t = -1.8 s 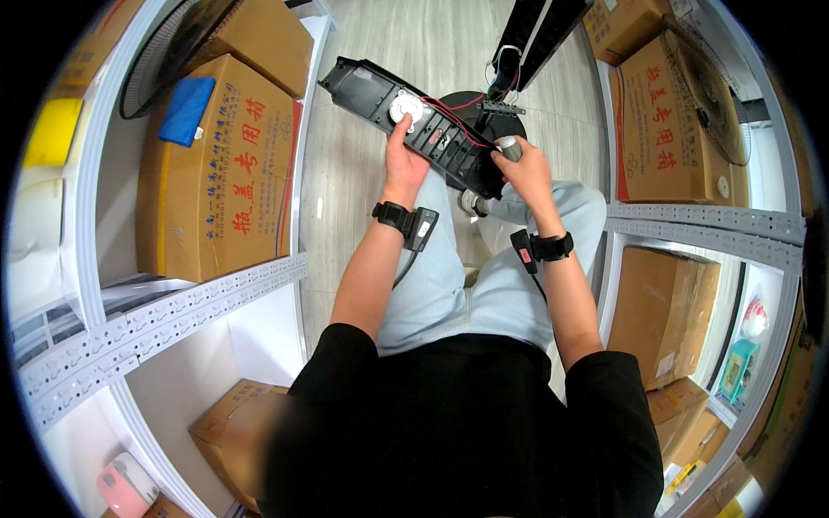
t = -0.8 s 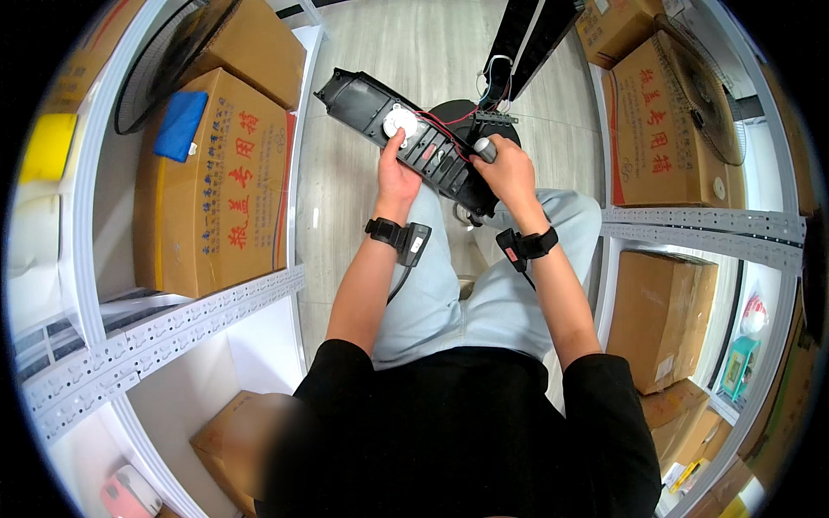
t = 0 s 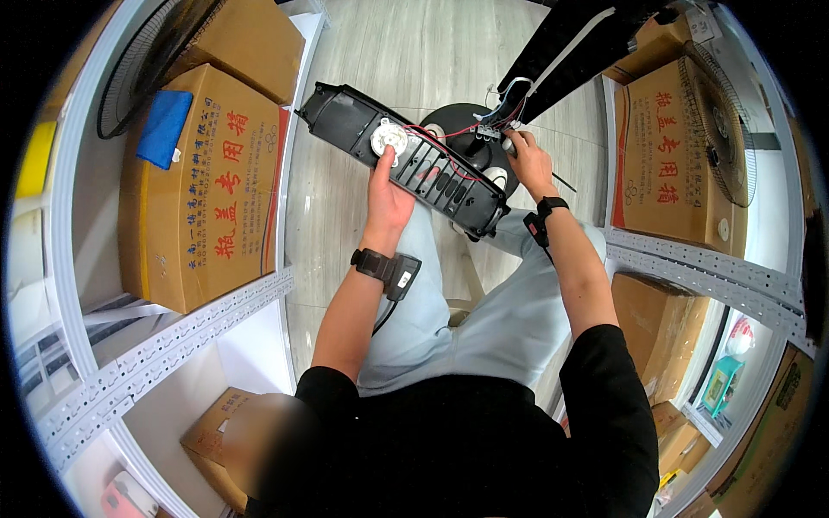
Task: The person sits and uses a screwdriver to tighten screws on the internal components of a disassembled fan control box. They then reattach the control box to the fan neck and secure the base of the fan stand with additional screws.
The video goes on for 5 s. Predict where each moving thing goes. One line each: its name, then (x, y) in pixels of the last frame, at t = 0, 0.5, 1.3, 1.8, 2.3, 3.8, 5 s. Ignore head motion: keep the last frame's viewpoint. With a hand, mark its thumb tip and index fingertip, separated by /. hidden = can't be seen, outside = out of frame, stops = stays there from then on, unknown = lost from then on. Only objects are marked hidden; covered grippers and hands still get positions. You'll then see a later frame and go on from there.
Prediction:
black fan control box panel: (403, 158) (402, 156) (409, 154) (407, 152) (410, 152) (414, 155) (434, 167)
gray-handled screwdriver: (518, 153) (528, 146) (491, 203) (486, 211) (491, 216) (470, 158) (500, 165)
black wired push-button switch block: (494, 133) (489, 151) (444, 182) (440, 184) (444, 187) (443, 184) (443, 203)
left hand: (384, 146)/(399, 133) (387, 145)/(400, 132) (422, 162)/(413, 134) (423, 164)/(419, 137) (426, 163)/(420, 137) (387, 146)/(408, 126) (400, 144)/(420, 133)
right hand: (510, 154)/(507, 133) (513, 154)/(512, 144) (475, 201)/(478, 185) (479, 210)/(469, 188) (489, 210)/(475, 189) (477, 170)/(489, 150) (537, 167)/(530, 153)

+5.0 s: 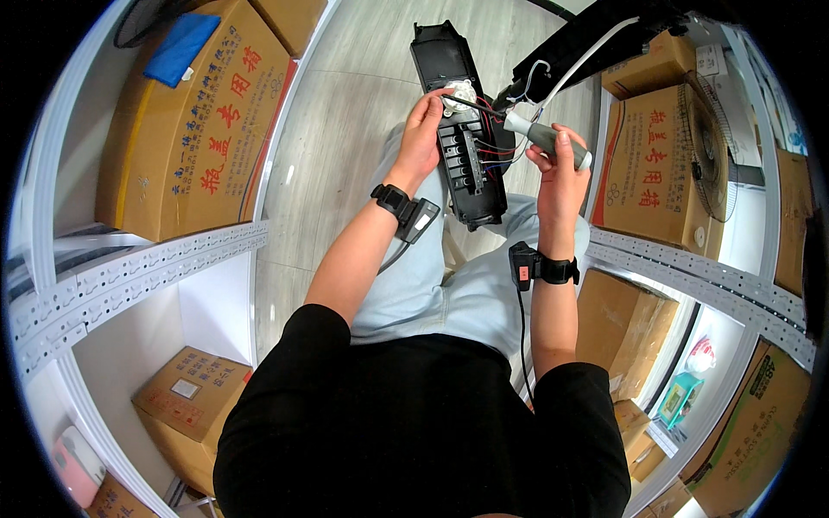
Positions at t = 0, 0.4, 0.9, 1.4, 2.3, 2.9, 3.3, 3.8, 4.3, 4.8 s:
black fan control box panel: (460, 124) (459, 124) (460, 124) (459, 122) (457, 119) (454, 114) (449, 111) stops
gray-handled screwdriver: (528, 129) (528, 134) (528, 137) (525, 134) (516, 139) (506, 123) (506, 122) (507, 123) (508, 126) (515, 124)
left hand: (434, 96)/(452, 92) (439, 100)/(448, 97) (445, 104)/(447, 98) (452, 108)/(452, 101) (456, 128)/(443, 77) (453, 126)/(429, 78) (451, 126)/(439, 85) (449, 129)/(433, 86) stops
right hand: (563, 135)/(554, 125) (553, 142)/(551, 132) (551, 145)/(551, 135) (533, 151)/(552, 130) (523, 146)/(545, 132) (511, 123)/(531, 98) (519, 117)/(540, 93) (521, 127)/(540, 103) (516, 124)/(550, 101) (530, 123)/(557, 110)

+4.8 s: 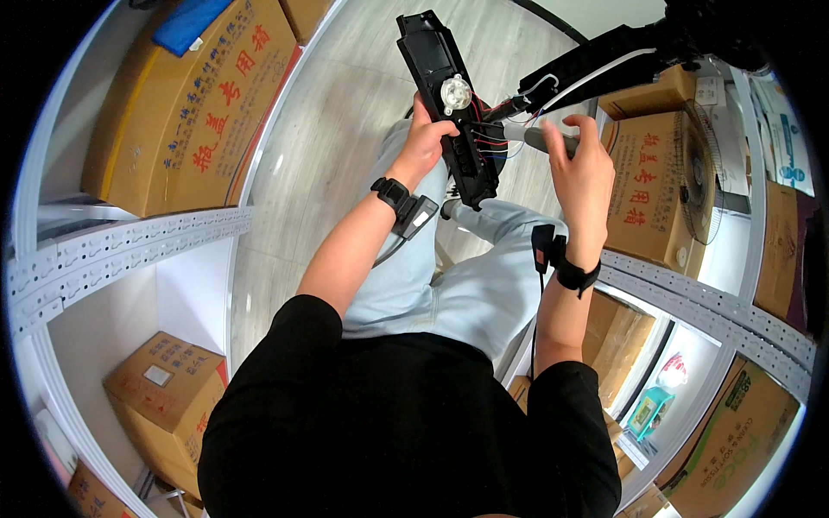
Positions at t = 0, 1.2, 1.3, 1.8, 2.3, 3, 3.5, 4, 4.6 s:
gray-handled screwdriver: (525, 133) (525, 130) (524, 132) (520, 128) (520, 128) (521, 128) (521, 128) (521, 102) (522, 105)
left hand: (454, 130)/(441, 84) (452, 130)/(440, 86) (454, 130)/(441, 86) (452, 129)/(440, 85) (453, 130)/(441, 86) (453, 131)/(441, 85) (453, 129)/(441, 85) (459, 129)/(444, 87) (456, 105)/(425, 71)
right hand: (540, 134)/(566, 125) (538, 133)/(562, 121) (538, 135)/(559, 120) (534, 132)/(557, 121) (536, 131)/(556, 111) (535, 133)/(559, 122) (534, 131)/(558, 124) (535, 115)/(560, 104) (536, 118)/(560, 110)

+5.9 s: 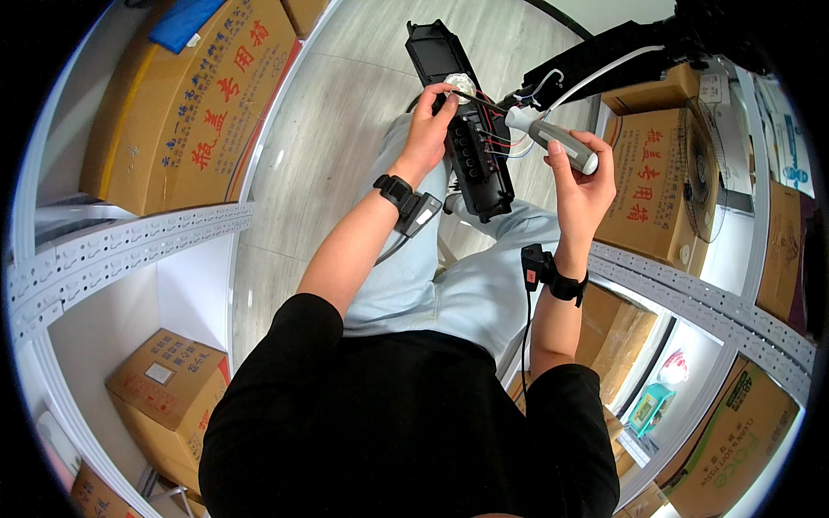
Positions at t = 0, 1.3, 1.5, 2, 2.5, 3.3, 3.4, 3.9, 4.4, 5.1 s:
gray-handled screwdriver: (534, 127) (575, 196) (563, 200) (548, 194) (546, 184) (544, 187) (540, 186) (543, 185) (540, 178) (534, 176)
left hand: (456, 97)/(455, 90) (464, 112)/(437, 68) (464, 113)/(438, 69) (465, 115)/(440, 69) (463, 113)/(439, 67) (460, 113)/(440, 66) (459, 114)/(440, 67) (461, 115)/(443, 68) (459, 113)/(438, 66) (459, 117)/(444, 69)
right hand: (552, 142)/(570, 133) (592, 205)/(617, 196) (579, 208)/(602, 200) (560, 201)/(586, 190) (555, 185)/(584, 163) (553, 192)/(580, 162) (554, 190)/(581, 159) (551, 189)/(577, 155) (556, 183)/(582, 148) (546, 185)/(570, 153)

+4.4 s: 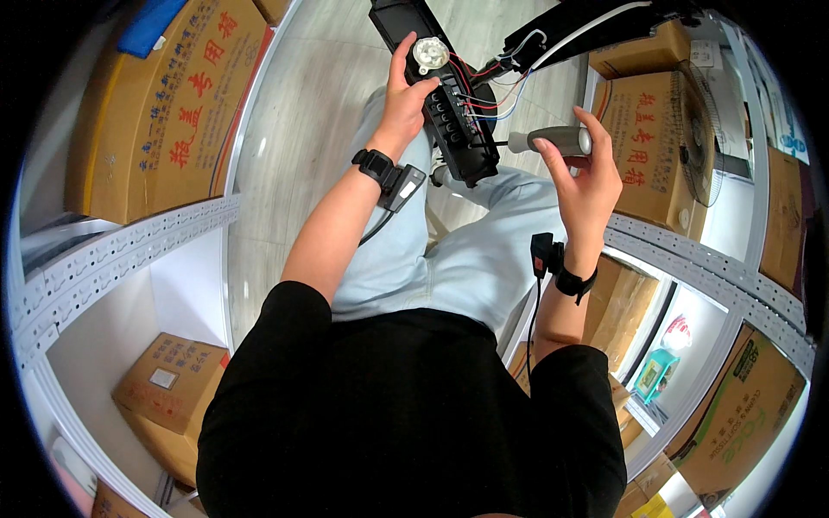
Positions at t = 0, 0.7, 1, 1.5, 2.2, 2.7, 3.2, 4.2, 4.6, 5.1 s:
black fan control box panel: (435, 83) (437, 83) (437, 81) (439, 83) (432, 77) (430, 76) (429, 77) (425, 64) stops
black wired push-button switch block: (451, 114) (452, 118) (451, 117) (453, 118) (452, 110) (450, 108) (449, 106) (445, 101) stops
left hand: (441, 81)/(415, 35) (441, 84)/(422, 37) (440, 83)/(414, 35) (440, 81)/(412, 33) (436, 78)/(380, 38) (437, 76)/(393, 35) (437, 76)/(392, 34) (428, 66)/(440, 54) (413, 55)/(434, 51) (417, 57)/(429, 46)
right hand: (549, 146)/(575, 109) (538, 149)/(562, 113) (534, 151)/(566, 115) (532, 153)/(561, 118) (532, 145)/(574, 118) (533, 146)/(579, 122) (533, 145)/(577, 128) (541, 155)/(568, 137) (539, 152)/(573, 144) (542, 150)/(567, 146)

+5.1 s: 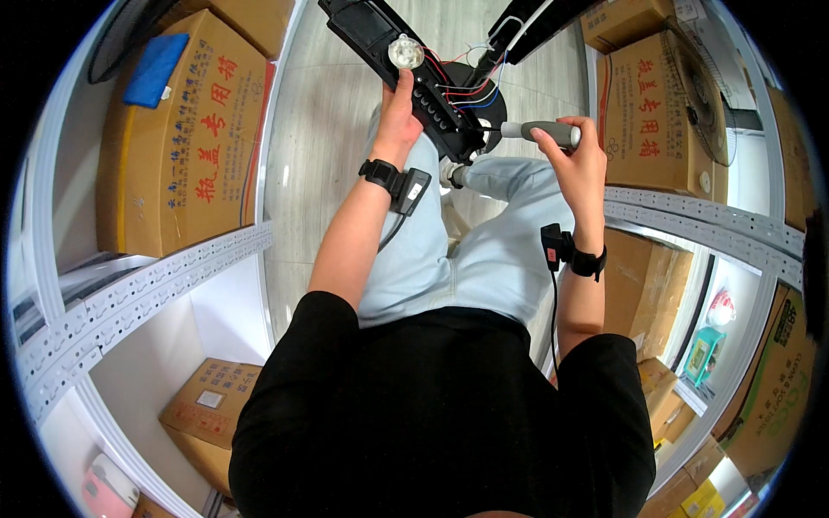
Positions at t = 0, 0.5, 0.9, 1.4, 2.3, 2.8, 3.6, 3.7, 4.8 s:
black fan control box panel: (405, 71) (407, 71) (407, 71) (408, 73) (418, 76) (416, 75) (444, 71) (448, 72) (426, 63)
gray-handled screwdriver: (523, 131) (524, 133) (549, 119) (501, 100) (501, 87) (498, 88) (545, 131) (537, 128) hidden
black wired push-button switch block: (434, 104) (434, 103) (435, 104) (435, 107) (440, 109) (439, 110) (457, 94) (460, 94) (448, 91)
left hand: (401, 68)/(412, 54) (402, 69)/(411, 54) (407, 72)/(409, 55) (401, 74)/(416, 56) (408, 69)/(427, 58) (407, 70)/(423, 57) (383, 25)/(447, 29) (390, 22)/(454, 27) (407, 28)/(429, 45)
right hand: (536, 132)/(561, 124) (532, 132)/(562, 133) (558, 124)/(583, 121) (517, 113)/(538, 101) (522, 102)/(529, 78) (520, 103)/(528, 78) (549, 150)/(532, 136) (543, 145)/(526, 133) (494, 112)/(483, 100)

